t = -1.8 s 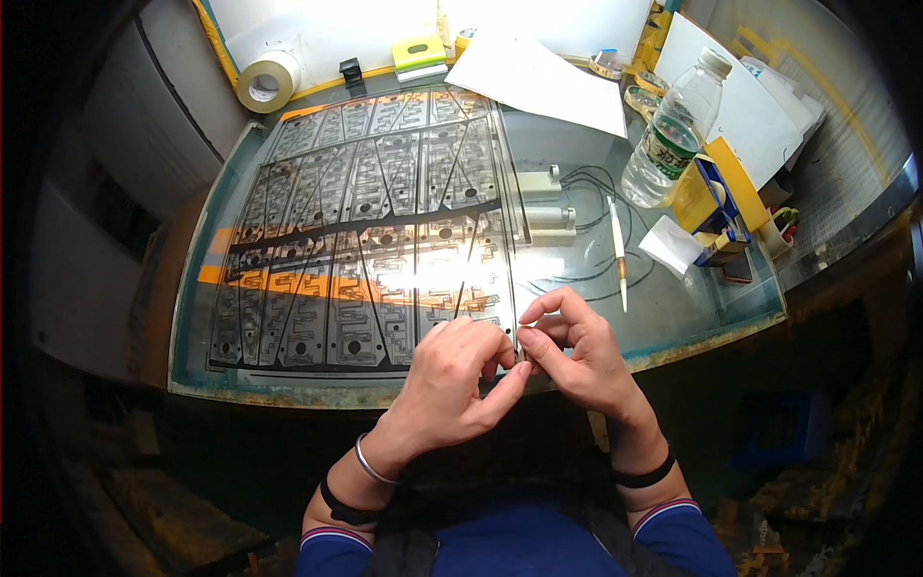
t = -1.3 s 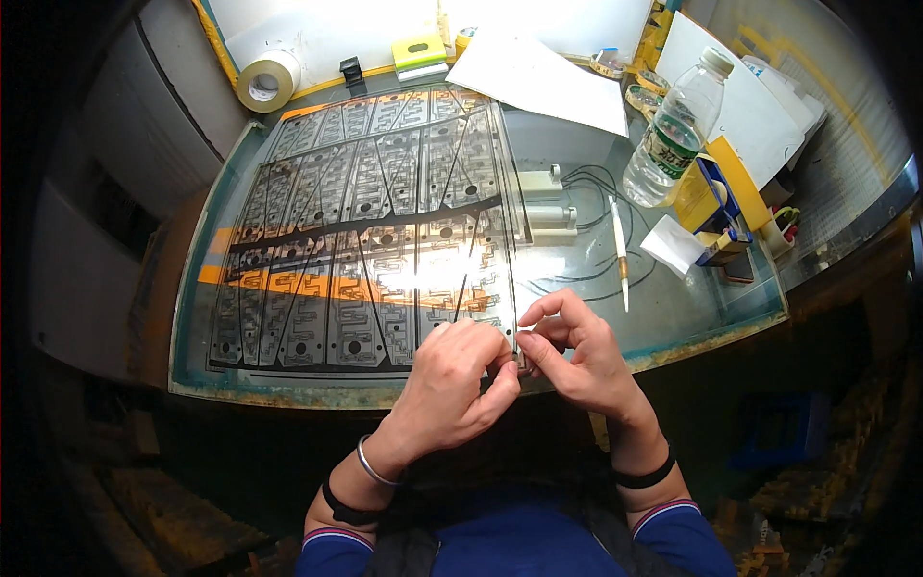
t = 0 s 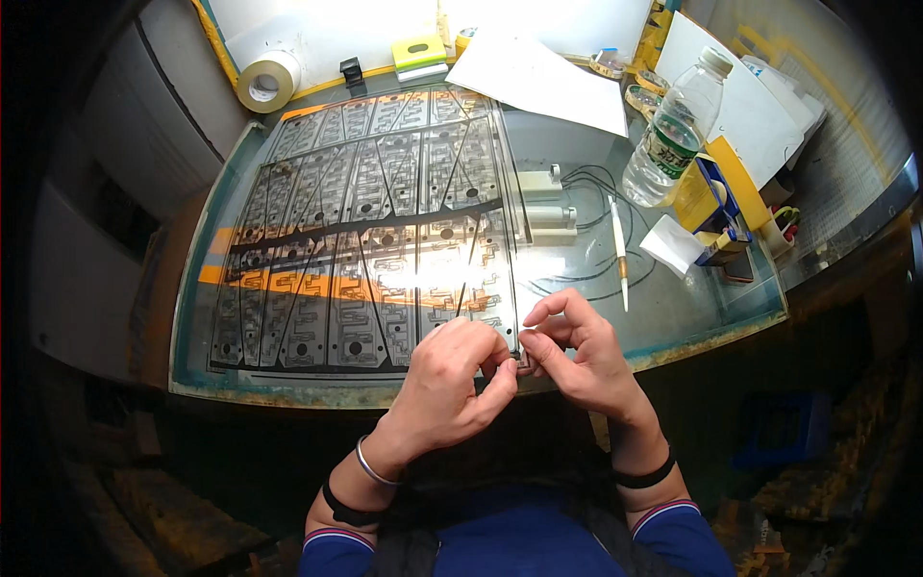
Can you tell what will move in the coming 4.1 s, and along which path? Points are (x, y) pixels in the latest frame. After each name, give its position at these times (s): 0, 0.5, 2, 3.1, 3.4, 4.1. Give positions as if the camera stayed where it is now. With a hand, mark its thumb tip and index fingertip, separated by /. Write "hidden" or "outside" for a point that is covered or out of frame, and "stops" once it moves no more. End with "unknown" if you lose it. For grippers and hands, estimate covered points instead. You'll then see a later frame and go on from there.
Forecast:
left hand: (507, 366)/(493, 363) (462, 342)/(458, 352) (513, 352)/(496, 352) (488, 335)/(479, 340) (498, 342)/(488, 342) (511, 355)/(494, 348)
right hand: (525, 337)/(530, 322) (532, 329)/(545, 318) (533, 330)/(537, 317) (535, 326)/(548, 312) (530, 338)/(554, 302) (525, 350)/(542, 314)

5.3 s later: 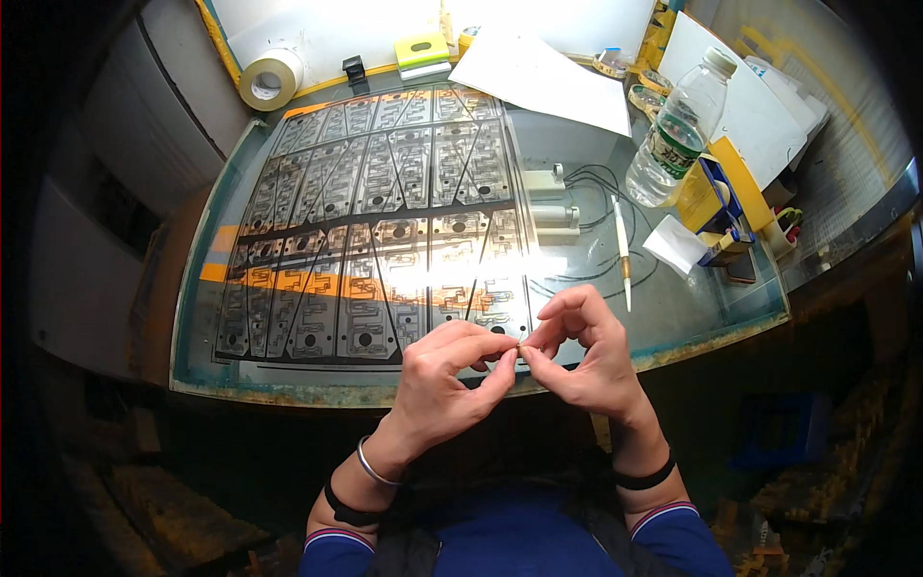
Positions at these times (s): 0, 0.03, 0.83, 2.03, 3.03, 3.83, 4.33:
small scrap of tape: (519, 348) (520, 348) (516, 353) (517, 359) (528, 343) (714, 347) (771, 345)
left hand: (510, 357)/(513, 344) (510, 357)/(513, 344) (508, 360)/(506, 354) (507, 362)/(505, 359) (425, 289)/(454, 283) (407, 285)/(419, 286) (426, 305)/(430, 309)
right hand: (526, 352)/(542, 314) (525, 352)/(542, 314) (524, 360)/(542, 328) (524, 363)/(542, 335) (533, 348)/(555, 323) (523, 343)/(540, 322) (774, 350)/(788, 350)

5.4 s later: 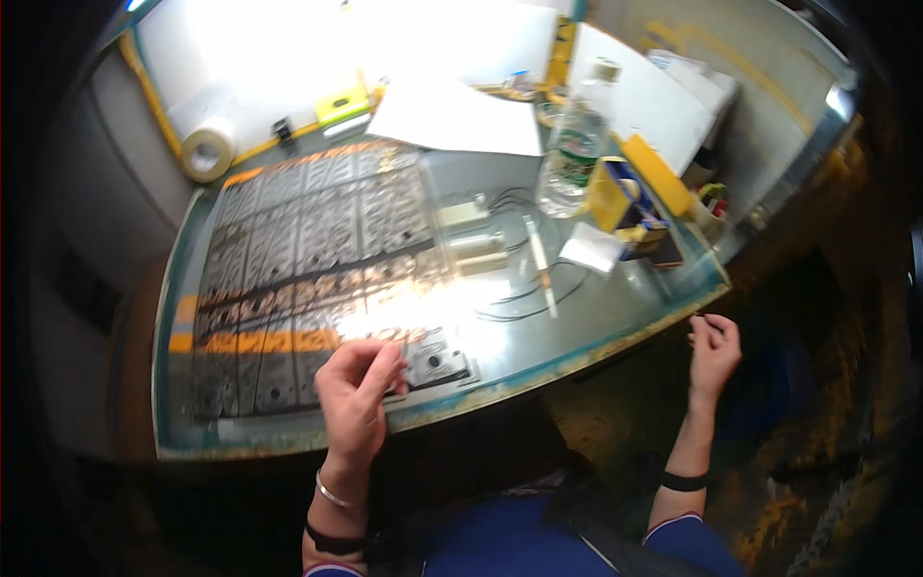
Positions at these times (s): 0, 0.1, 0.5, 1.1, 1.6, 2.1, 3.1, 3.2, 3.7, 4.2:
left hand: (391, 350)/(393, 351) (394, 350)/(398, 348) (394, 353)/(399, 351) (378, 352)/(380, 354) stops
right hand: (702, 318)/(706, 317) (714, 313)/(716, 313) (708, 310)/(713, 310) (717, 322)/(718, 320) (708, 323)/(709, 324) (699, 324)/(700, 321) (686, 323)/(686, 323) (687, 323)/(685, 324) (690, 341)/(695, 337) (691, 334)/(696, 333)

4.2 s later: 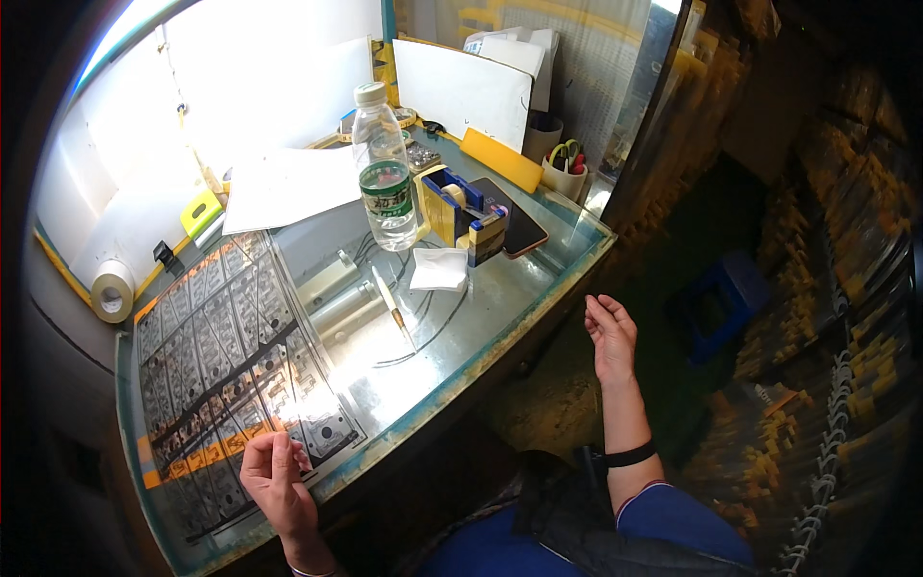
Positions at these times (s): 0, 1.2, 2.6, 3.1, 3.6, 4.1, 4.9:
right hand: (594, 301)/(600, 297) (569, 326)/(573, 315) (555, 329)/(567, 320) (562, 332)/(566, 319) (571, 327)/(570, 312) (574, 321)/(575, 307) (601, 308)/(615, 290)

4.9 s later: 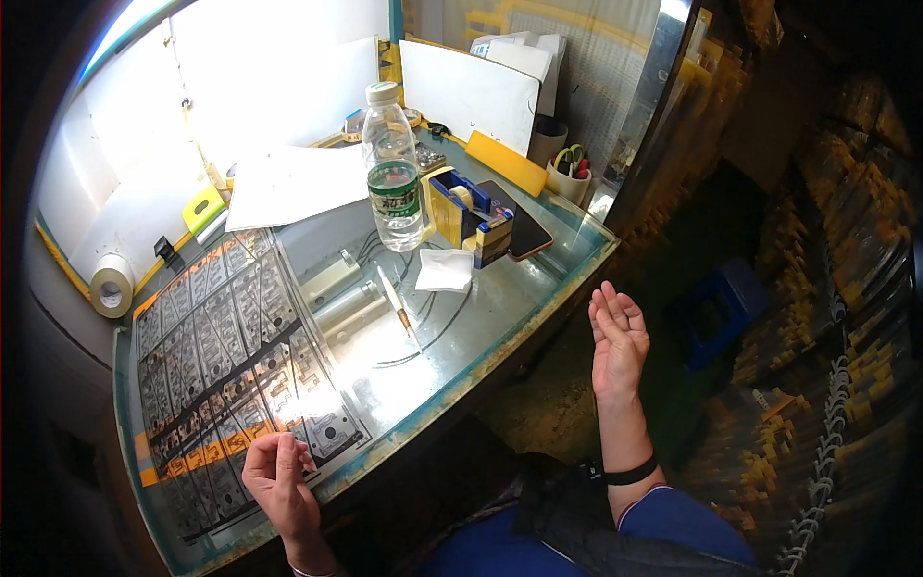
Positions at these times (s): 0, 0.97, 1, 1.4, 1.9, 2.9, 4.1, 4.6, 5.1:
clear plastic bottle with green label: (392, 172) (392, 172) (392, 172) (392, 172) (392, 172) (392, 172) (392, 172) (393, 173) (473, 48)
white wiping cloth: (444, 270) (444, 270) (444, 270) (444, 270) (444, 270) (499, 376) (388, 86) (391, 94) (570, 63)
right hand: (603, 311)/(617, 294) (624, 308)/(634, 289) (625, 307)/(633, 290) (628, 308)/(635, 293) (473, 309)/(455, 285) (515, 379)/(495, 368) (402, 88)/(394, 78) (385, 116)/(394, 92) (577, 44)/(575, 51)

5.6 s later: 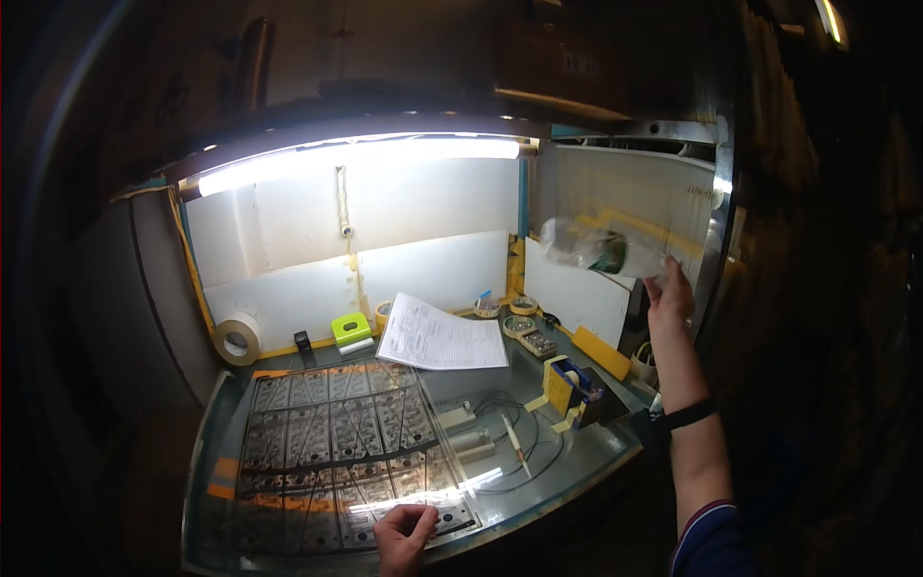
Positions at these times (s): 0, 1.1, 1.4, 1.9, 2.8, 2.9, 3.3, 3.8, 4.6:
transparent film sheet with black circuit pattern: (340, 463) (340, 463) (340, 463) (349, 460) (349, 461) (349, 460) (352, 461) (355, 461) (364, 458)
clear plastic bottle with green label: (600, 248) (524, 363) stops
white wiping cloth: (668, 268) (536, 366) (503, 499) (454, 524) (470, 523) (475, 522) (491, 523) (474, 526) (460, 523)
left hand: (432, 515)/(434, 514) (427, 521)/(426, 521) (427, 537)/(426, 530) (438, 538)/(436, 527) (432, 534)/(429, 530) (431, 533)/(430, 530) (432, 528)/(426, 528) (440, 537)/(438, 530) (439, 535)/(436, 536)
right hand: (670, 256)/(669, 258) (556, 372)/(548, 357) (522, 501)/(504, 492) (476, 534)/(457, 522) (485, 530)/(473, 523) (489, 529)/(477, 522) (508, 527)/(493, 521) (492, 534)/(477, 525) (478, 531)/(468, 522)

